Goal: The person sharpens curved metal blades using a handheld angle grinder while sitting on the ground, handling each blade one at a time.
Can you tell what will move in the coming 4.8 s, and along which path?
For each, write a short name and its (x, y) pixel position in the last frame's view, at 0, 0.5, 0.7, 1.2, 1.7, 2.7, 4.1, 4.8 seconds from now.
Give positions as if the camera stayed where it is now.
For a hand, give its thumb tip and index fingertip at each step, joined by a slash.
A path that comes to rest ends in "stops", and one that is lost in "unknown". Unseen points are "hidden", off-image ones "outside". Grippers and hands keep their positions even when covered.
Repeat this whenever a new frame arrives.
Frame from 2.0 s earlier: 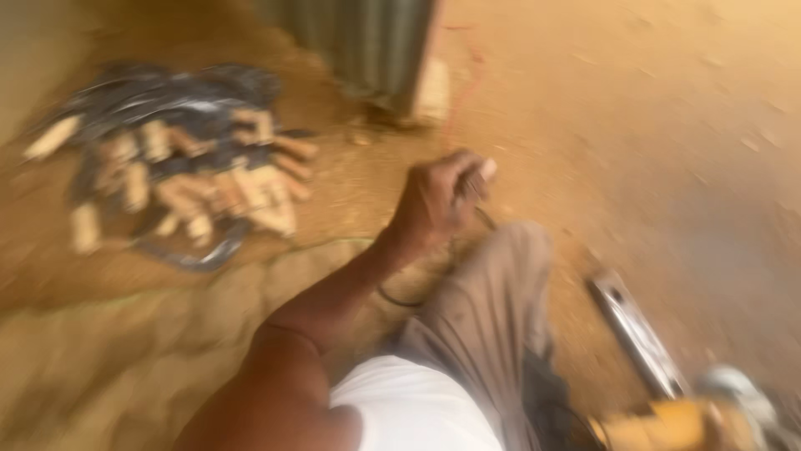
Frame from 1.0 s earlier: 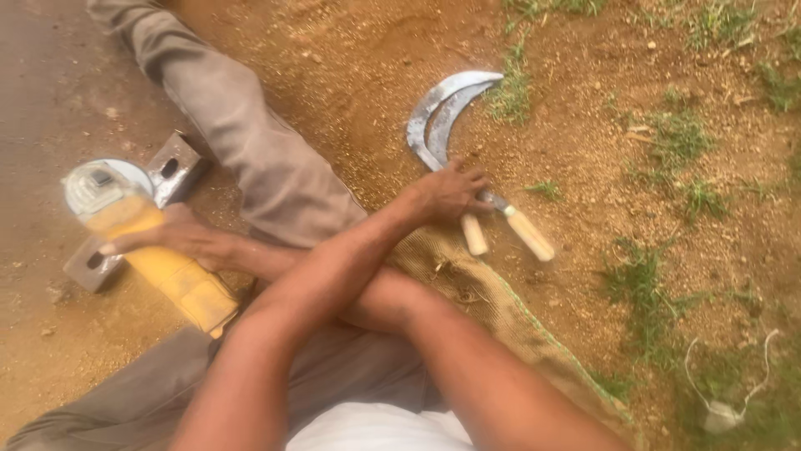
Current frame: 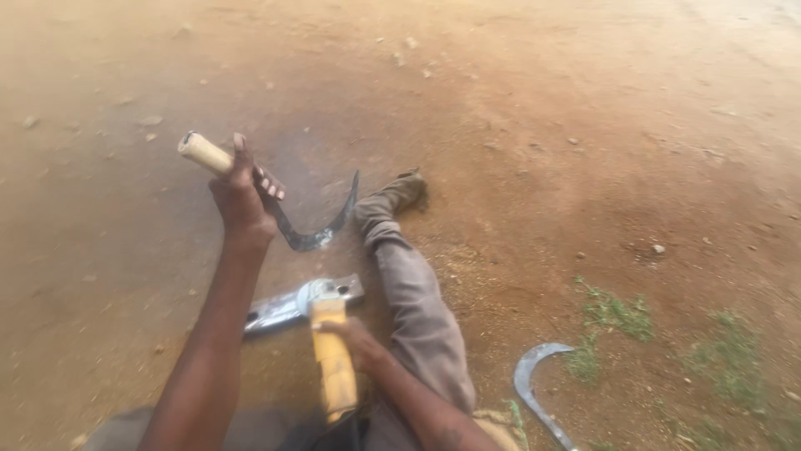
yellow angle grinder: (332, 351) (348, 323) (338, 321) (329, 320) (324, 323) (331, 323) (348, 312) (345, 315)
sickle with wooden handle: (285, 228) (265, 288) (273, 290) (280, 290) (279, 291) (284, 294) (307, 288) (306, 289)
left hand: (237, 139)/(250, 171) (229, 222)/(241, 244) (248, 231)/(252, 248) (256, 238)/(256, 250) (258, 237)/(260, 247) (271, 235)/(274, 244) (312, 216)/(314, 219) (311, 216)/(314, 222)
right hand: (320, 328)/(316, 331) (333, 306)/(334, 307) (321, 303)/(325, 305) (307, 301)/(312, 303) (307, 300)/(306, 308) (312, 305)/(319, 308) (333, 291)/(337, 292) (327, 297)/(333, 301)

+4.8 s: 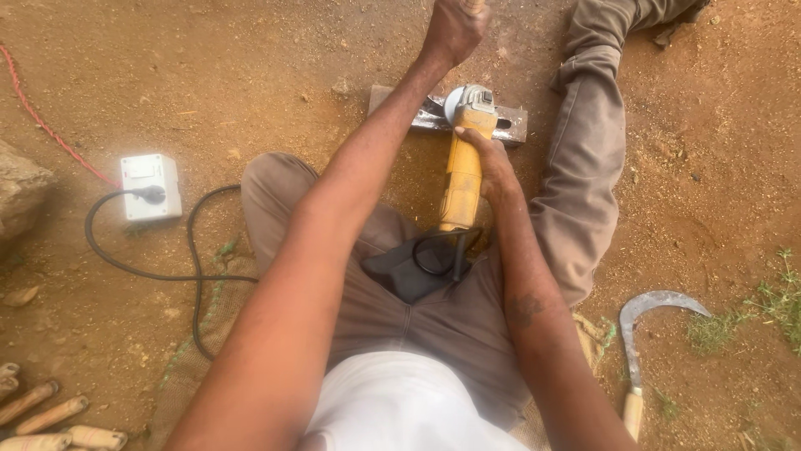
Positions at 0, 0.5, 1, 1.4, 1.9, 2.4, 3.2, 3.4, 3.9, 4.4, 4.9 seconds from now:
yellow angle grinder: (466, 160) (466, 159) (478, 160) (481, 156) (475, 150) (474, 141) (479, 144) (491, 152) (504, 165) (510, 195) (494, 187)
sickle with wooden handle: (432, 105) (436, 104) (427, 79) (426, 74) (424, 59) (426, 46) (430, 46) (415, 56) (386, 127) (391, 118) (374, 121)
left hand: (481, 9)/(480, 21) (494, 0)/(491, 17) (520, 12)/(513, 14) (525, 15)/(518, 17) (525, 6)/(522, 10) (535, 6)/(524, 20) (536, 15)/(536, 6) (509, 26)/(505, 28) (394, 170)/(404, 169) (402, 137)/(400, 140) (392, 146)/(388, 144)
right hand: (458, 132)/(458, 137) (460, 130)/(463, 134) (474, 129)/(473, 133) (482, 123)/(480, 130) (476, 117)/(474, 126) (472, 111)/(471, 117) (478, 110)/(477, 119) (493, 118)/(490, 122) (520, 132)/(505, 130) (525, 179)/(515, 159) (499, 160)/(497, 145)

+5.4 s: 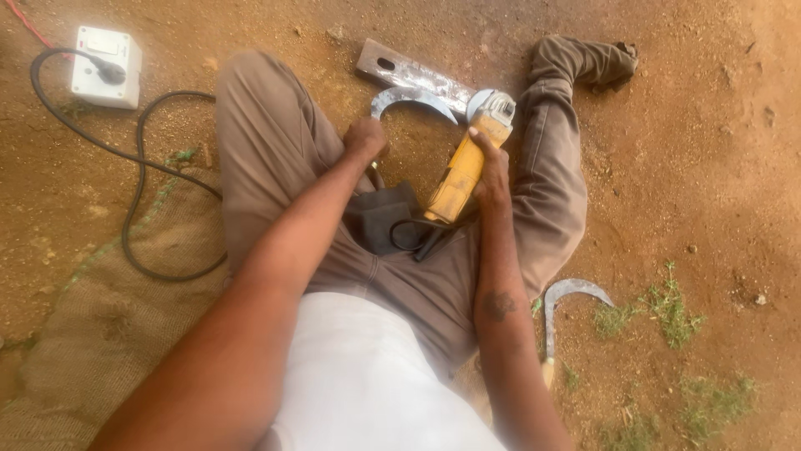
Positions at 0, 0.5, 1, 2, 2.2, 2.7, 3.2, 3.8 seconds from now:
yellow angle grinder: (468, 160) (450, 159) (452, 161) (453, 167) (456, 165) stops
left hand: (376, 134)/(373, 136) (447, 156)/(429, 167) (448, 162)/(446, 191) (446, 164)/(448, 195) (454, 164)/(448, 195) (451, 164)/(452, 194) (452, 167)/(452, 197) (455, 171)/(452, 201)
right hand: (473, 134)/(470, 132) (445, 138)/(446, 143) (445, 141)/(449, 146) (447, 148)/(451, 155) stops

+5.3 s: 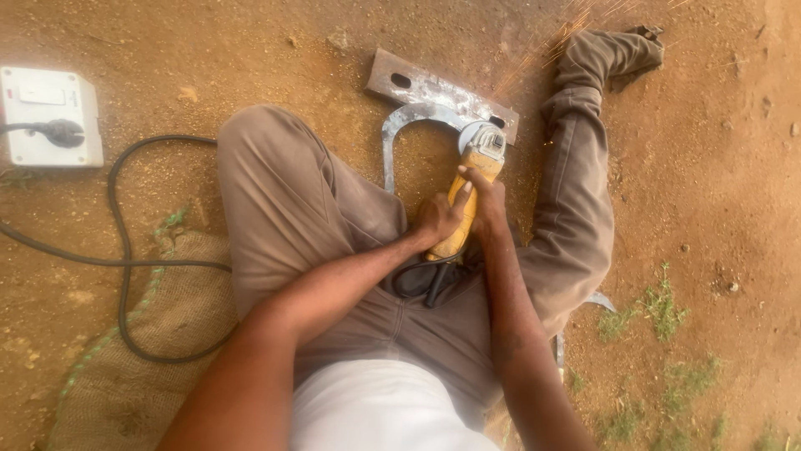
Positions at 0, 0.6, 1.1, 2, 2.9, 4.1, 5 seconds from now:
yellow angle grinder: (464, 193) (450, 176) (443, 170) (429, 167) (425, 173) (434, 166) (444, 169)
left hand: (467, 189)/(450, 221) (445, 183)/(441, 207) (437, 175)/(439, 188) (429, 181)/(420, 169) (421, 181)/(410, 163) (429, 165)/(434, 189) (439, 169)/(433, 200)
right hand: (467, 168)/(464, 165) (444, 161)/(445, 161) (430, 162)/(430, 160) (410, 168)/(411, 156) (405, 172)/(407, 159) (424, 155)/(424, 155) (440, 153)/(438, 150)

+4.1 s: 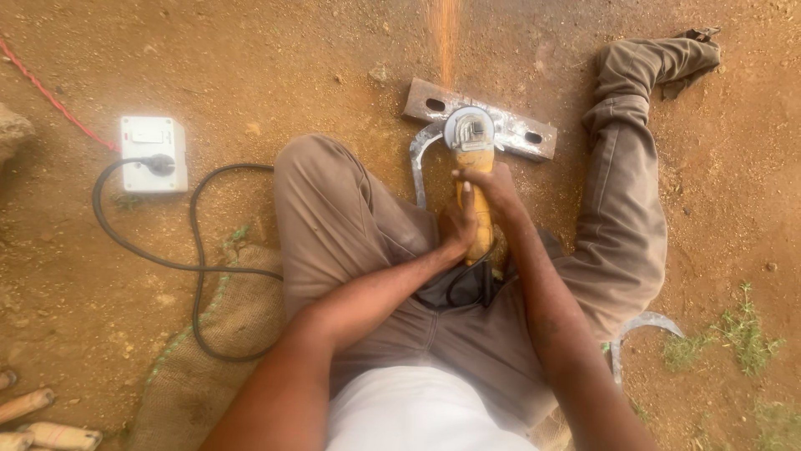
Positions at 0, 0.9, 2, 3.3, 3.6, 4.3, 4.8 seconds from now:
yellow angle grinder: (474, 183) (485, 186) (477, 179) (572, 224) (592, 225) (550, 197) (500, 179)
sickle with wooden handle: (416, 153) (416, 153) (416, 153) (411, 186) (437, 152) (464, 103) (461, 92)
left hand: (469, 182)/(478, 205) (480, 186)/(479, 217) (472, 181)/(472, 213) (403, 206)/(402, 205) (413, 177)/(415, 179) (499, 3)/(495, 23) (517, 14)/(512, 23)
right hand: (463, 174)/(464, 174) (479, 171)/(479, 168) (465, 171)/(463, 169) (591, 205)/(578, 188) (621, 214)/(606, 189) (576, 169)/(545, 161) (511, 141)/(492, 141)

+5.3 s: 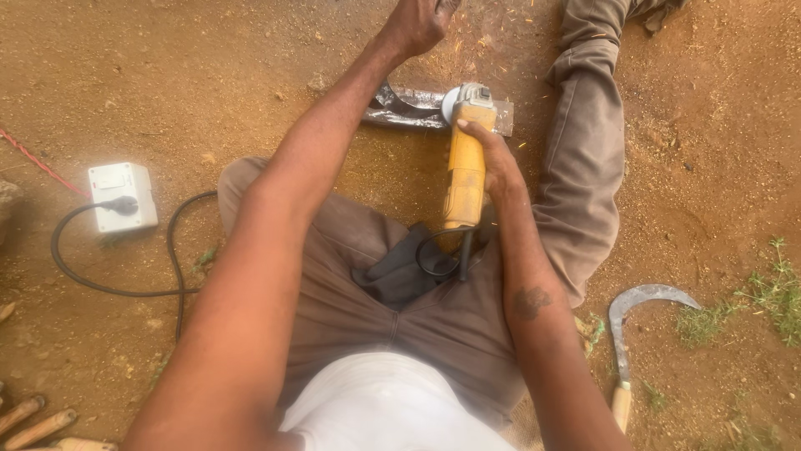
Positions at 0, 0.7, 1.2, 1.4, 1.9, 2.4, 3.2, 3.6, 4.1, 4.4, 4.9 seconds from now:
yellow angle grinder: (467, 159) (446, 158) (442, 159) (453, 158) (459, 157) (475, 158) (430, 154) (425, 157) (445, 140) (429, 154) (424, 155)
sickle with wooden handle: (384, 91) (379, 96) (382, 96) (384, 95) (390, 99) (339, 128) (334, 126) (341, 127) (340, 119) (343, 119) (348, 116)
left hand: outside/(454, 6) (423, 2)/(430, 6) (426, 2)/(433, 7) outside/(432, 4) (446, 0)/(446, 9) (327, 36)/(332, 53) (316, 38)/(323, 48) (321, 36)/(329, 47) (323, 39)/(327, 48) (325, 41)/(332, 51) (323, 36)/(326, 43)
right hand: (462, 122)/(456, 128) (436, 125)/(434, 131) (433, 128)/(430, 132) (444, 126)/(442, 130) (452, 125)/(449, 129) (475, 134)/(470, 130) (413, 135)/(425, 137) (409, 130)/(422, 128) (433, 117)/(441, 112) (411, 137)/(421, 134) (404, 144)/(415, 132)

